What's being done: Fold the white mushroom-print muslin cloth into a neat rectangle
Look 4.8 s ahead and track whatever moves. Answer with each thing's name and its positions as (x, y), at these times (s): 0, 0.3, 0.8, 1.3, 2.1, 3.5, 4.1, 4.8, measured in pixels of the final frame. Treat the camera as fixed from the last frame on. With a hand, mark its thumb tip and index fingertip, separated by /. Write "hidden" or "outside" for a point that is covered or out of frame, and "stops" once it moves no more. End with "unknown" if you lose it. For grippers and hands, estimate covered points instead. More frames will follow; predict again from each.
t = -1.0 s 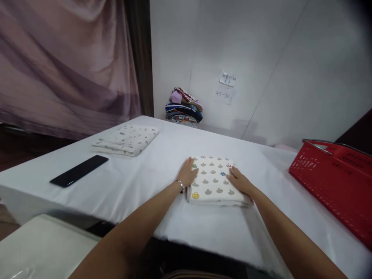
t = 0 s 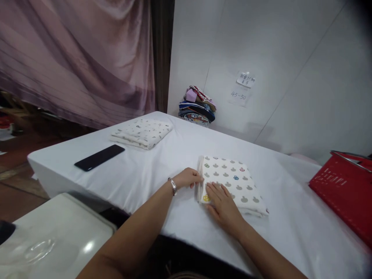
left hand: (204, 180)/(199, 184) (203, 189)/(200, 192) (202, 197)/(199, 199) (198, 198)/(195, 201) (216, 173)/(213, 165) (214, 167)/(210, 159) (212, 165)/(211, 158) (213, 194)/(212, 179)
right hand: (209, 205)/(205, 187) (208, 204)/(204, 187) (208, 203)/(203, 186) (204, 206)/(202, 188) (201, 206)/(201, 190) (249, 181)/(249, 176) (246, 184)/(252, 180) (222, 171)/(221, 162)

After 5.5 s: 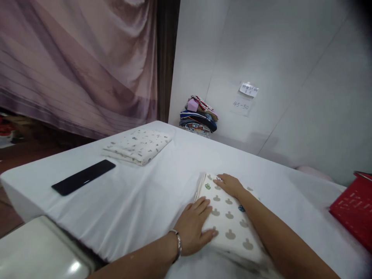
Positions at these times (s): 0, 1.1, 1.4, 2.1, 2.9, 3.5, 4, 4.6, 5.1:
white mushroom-print muslin cloth: (228, 215) (239, 212) (239, 217) (239, 231) (237, 228) (242, 229) (241, 228) (215, 198) (217, 199)
left hand: (215, 234)/(215, 208) (200, 209)/(201, 198) (199, 208)/(201, 200) (228, 205)/(220, 188) (218, 193)/(210, 180) (216, 192)/(207, 182) (214, 193)/(206, 176) (198, 175)/(188, 165) (202, 186)/(193, 170)
right hand: (215, 179)/(216, 177) (246, 185)/(250, 190) unknown

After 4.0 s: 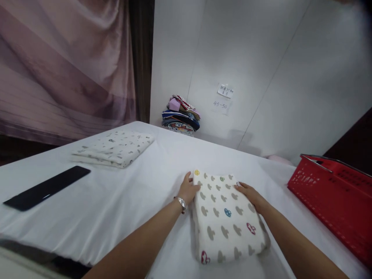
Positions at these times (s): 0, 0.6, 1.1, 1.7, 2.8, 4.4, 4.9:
white mushroom-print muslin cloth: (222, 212) (199, 191) stops
left hand: (198, 186)/(190, 172) (182, 172)/(173, 164) (186, 181)/(177, 168) (194, 201)/(190, 185) (195, 178)/(190, 168) (193, 178)/(187, 169) (181, 174)/(169, 167)
right hand: (235, 185)/(236, 183) (220, 179)/(222, 177) (231, 199)/(230, 192) (230, 202)/(229, 192) (201, 186)/(204, 176) (221, 184)/(224, 178) (223, 192)/(226, 185)

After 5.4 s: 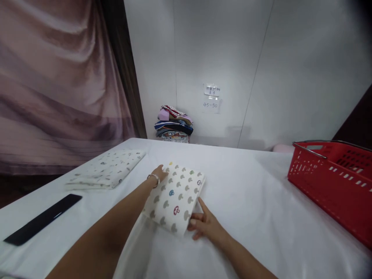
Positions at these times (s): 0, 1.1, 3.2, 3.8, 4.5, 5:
left hand: (167, 172)/(164, 165) (199, 206)/(199, 187) (152, 186)/(147, 179) (178, 216)/(180, 207) (190, 203)/(190, 206) (189, 208)/(195, 200)
right hand: (193, 219)/(201, 197) (204, 205)/(203, 197) (194, 198)/(196, 187) (203, 207)/(196, 201) (201, 219)/(200, 216) (198, 218)/(191, 214)

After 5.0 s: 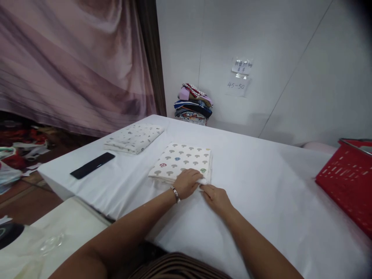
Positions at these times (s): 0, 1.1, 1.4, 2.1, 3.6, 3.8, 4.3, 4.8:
left hand: (198, 182)/(204, 178) (200, 179)/(201, 177) (201, 179)/(203, 175) (202, 184)/(205, 180) (198, 186)/(206, 182) (199, 186)/(206, 181) (202, 185)/(206, 182) (183, 187)/(188, 180)
right hand: (204, 192)/(198, 188) (213, 183)/(212, 187) (206, 185)/(207, 192) (206, 185)/(208, 185) (205, 153)/(209, 149) (206, 151)/(210, 144) (199, 156)/(202, 147) (195, 167)/(194, 163)

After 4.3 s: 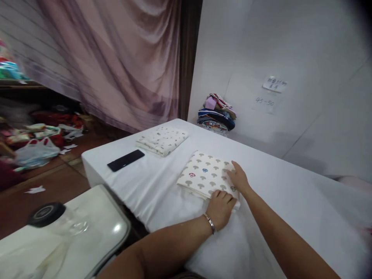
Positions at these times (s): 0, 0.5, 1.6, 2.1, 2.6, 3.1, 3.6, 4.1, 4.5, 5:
left hand: (233, 205)/(237, 202) (213, 202)/(219, 196) (186, 183)/(195, 177) (187, 183)/(195, 179) (187, 183)/(195, 179) (184, 182)/(190, 181) (184, 185)/(186, 184) (187, 185)/(190, 187) (189, 184)/(190, 185) (191, 180)/(191, 183)
right hand: (228, 170)/(231, 161) (224, 182)/(222, 176) (222, 200)/(216, 191) (222, 201)/(215, 192) (220, 199)/(215, 192) (219, 198)/(215, 192) (218, 199)/(215, 192) (219, 200)/(214, 191) (221, 200)/(210, 188) (224, 199)/(211, 185)

